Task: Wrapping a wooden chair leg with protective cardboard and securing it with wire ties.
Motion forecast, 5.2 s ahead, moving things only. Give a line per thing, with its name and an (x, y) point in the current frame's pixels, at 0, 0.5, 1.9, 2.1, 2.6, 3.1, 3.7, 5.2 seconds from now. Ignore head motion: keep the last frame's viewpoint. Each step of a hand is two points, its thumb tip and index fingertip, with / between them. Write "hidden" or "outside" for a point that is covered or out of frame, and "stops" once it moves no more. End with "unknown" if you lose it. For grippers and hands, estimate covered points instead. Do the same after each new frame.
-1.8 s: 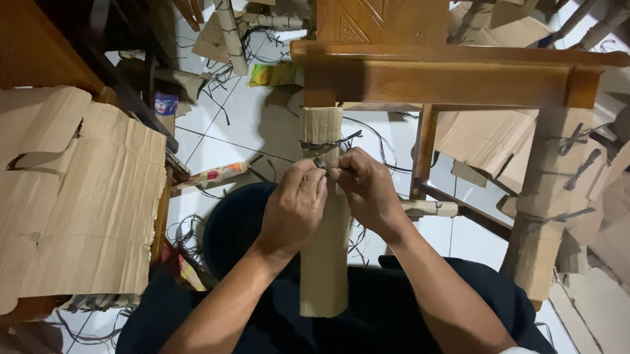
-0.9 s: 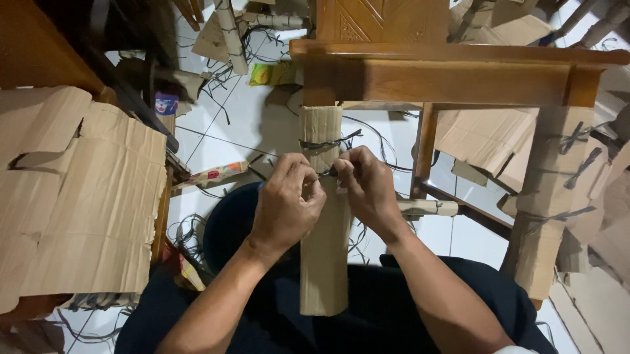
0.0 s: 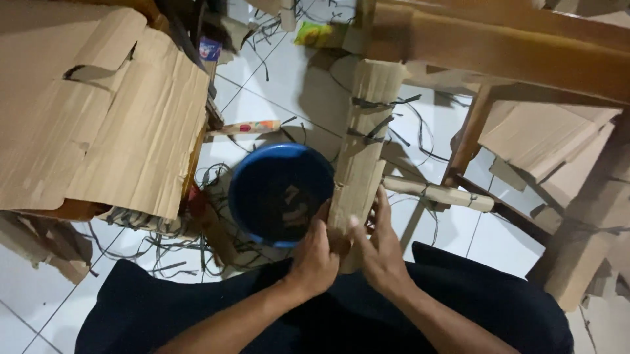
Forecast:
black tie strip: hidden hidden hidden hidden hidden (260, 191) (268, 180) (324, 194)
left hand: (343, 240)/(328, 204) (349, 253)/(334, 206) (291, 220)/(291, 220) (285, 234)/(285, 225) (287, 184)/(283, 189) (267, 167)/(266, 176) (276, 159)/(277, 166) (322, 179)/(323, 189)
right hand: (352, 221)/(379, 183) (320, 228)/(358, 195) (313, 222)/(355, 197) (322, 229)/(355, 197) (312, 216)/(353, 192) (309, 217)/(347, 198) (308, 221)/(343, 207) (339, 217)/(333, 213)

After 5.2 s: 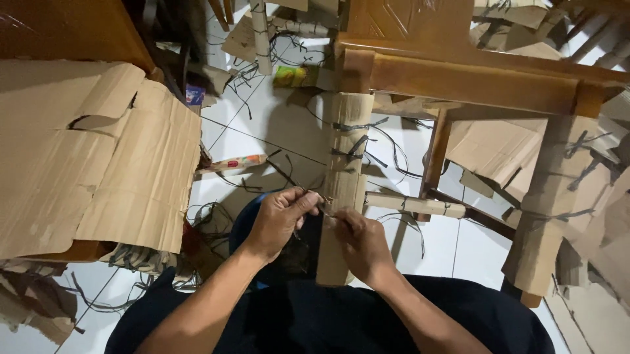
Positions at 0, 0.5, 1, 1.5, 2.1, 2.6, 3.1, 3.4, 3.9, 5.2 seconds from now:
black tie strip: (320, 207) (317, 196) (290, 190) (297, 213) (314, 215) (338, 205) (358, 227) (366, 217) (356, 225) (337, 201)
left hand: (317, 193)/(319, 202) (290, 181)/(298, 187) (283, 171)/(297, 183) (276, 161)/(305, 178) (273, 158)/(308, 169) (283, 163)/(306, 168) (365, 231)/(371, 190) (360, 215)/(361, 244) (353, 221)/(357, 237) (314, 197)/(321, 200)
right hand: (336, 227)/(330, 224) (352, 209)/(348, 215) (390, 191)/(383, 203) (365, 223)/(360, 187) (324, 234)/(320, 209) (357, 217)/(345, 218) (363, 221)/(346, 221) (388, 195)/(372, 213) (377, 225)/(373, 189) (360, 194)/(349, 205)

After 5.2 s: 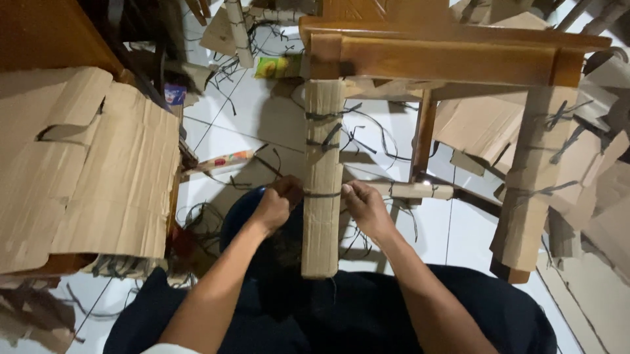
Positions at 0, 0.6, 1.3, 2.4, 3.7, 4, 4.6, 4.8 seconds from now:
left hand: (300, 193)/(308, 195) (312, 201)/(312, 185) (311, 188)/(316, 196) (326, 193)/(324, 198) (320, 209)/(327, 191) (314, 198)/(322, 189) (330, 192)/(333, 186) (326, 191)/(330, 191)
right hand: (344, 187)/(335, 199) (326, 195)/(318, 200) (323, 188)/(321, 186) (324, 203)/(322, 195) (327, 189)/(327, 210) (327, 187)/(318, 193) (327, 189)/(331, 202) (321, 182)/(325, 196)

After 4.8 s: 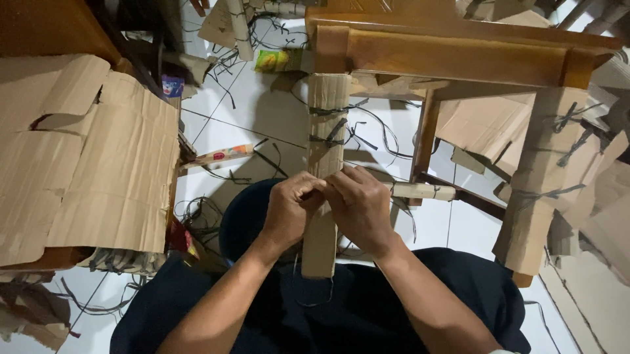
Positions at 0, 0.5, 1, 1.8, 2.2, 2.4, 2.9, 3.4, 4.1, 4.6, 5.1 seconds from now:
black tie strip: (322, 189) (323, 184) (334, 183) (324, 181) (322, 180) (322, 185) (327, 186) (324, 184) (326, 186) (335, 185) (349, 182)
left hand: (326, 188)/(331, 188) (328, 187)/(328, 194) (329, 177)/(328, 194) (319, 177)/(325, 191) (313, 181)/(314, 170) (312, 191)/(304, 164) (314, 201)/(322, 187) (317, 188)/(317, 187) (309, 192)/(301, 211) (327, 179)/(325, 197) (353, 173)/(355, 192)
right hand: (322, 178)/(326, 193) (325, 174)/(324, 187) (345, 180)/(340, 180) (329, 187)/(326, 184) (333, 184)/(325, 181) (334, 188)/(328, 187) (336, 188)/(328, 192) (337, 180)/(332, 180) (341, 178)/(341, 182) (345, 176)/(345, 185) (352, 185)/(349, 193)

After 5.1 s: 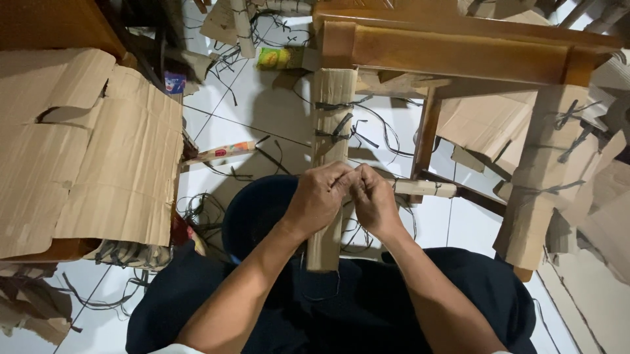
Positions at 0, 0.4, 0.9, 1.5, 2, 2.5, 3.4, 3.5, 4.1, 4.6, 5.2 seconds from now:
black tie strip: (350, 178) (349, 178) (349, 178) (351, 180) (336, 178) (328, 181) stops
left hand: (356, 168)/(357, 187) (342, 181)/(349, 178) (343, 184)/(350, 181) (349, 183)/(357, 170) (328, 166)/(321, 162) (321, 168)/(301, 139) (306, 224)/(310, 208) (306, 227)/(308, 210) (285, 237)/(290, 233) (273, 251)/(270, 247) (290, 230)/(276, 225)
right hand: (353, 181)/(350, 189) (353, 178)/(355, 194) (357, 182)/(356, 190) (352, 182)/(351, 186) (350, 174)/(347, 185) (333, 207)/(344, 187) (307, 218)/(318, 195) (306, 215)/(322, 191) (303, 229)/(323, 217) (301, 226)/(318, 220) (297, 228)/(314, 215)

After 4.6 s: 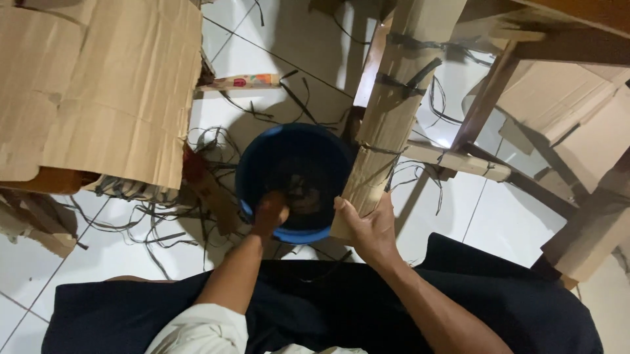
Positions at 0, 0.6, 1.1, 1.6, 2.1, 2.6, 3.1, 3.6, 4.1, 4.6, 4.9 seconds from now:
black tie strip: hidden hidden hidden hidden (284, 163) (287, 151) (378, 200) (380, 185) (380, 185) (370, 177) (365, 176)
left hand: (284, 208)/(281, 203) (304, 188)/(290, 182) (292, 169)/(293, 172) (312, 211)/(307, 200) (292, 158)/(292, 155) (290, 124)/(296, 119) (399, 215)/(414, 212) (371, 190)/(379, 183) (373, 192)/(382, 187) (338, 174)/(344, 171) (322, 164)/(328, 170)
right hand: (336, 199)/(354, 194) (330, 201)/(349, 186) (330, 199)/(353, 189) (329, 198)/(353, 186) (328, 198)/(352, 181) (330, 198)/(356, 179) (331, 214)/(344, 189) (345, 220)/(362, 205) (387, 192)/(385, 186) (398, 175)/(392, 183) (398, 174)/(393, 181)

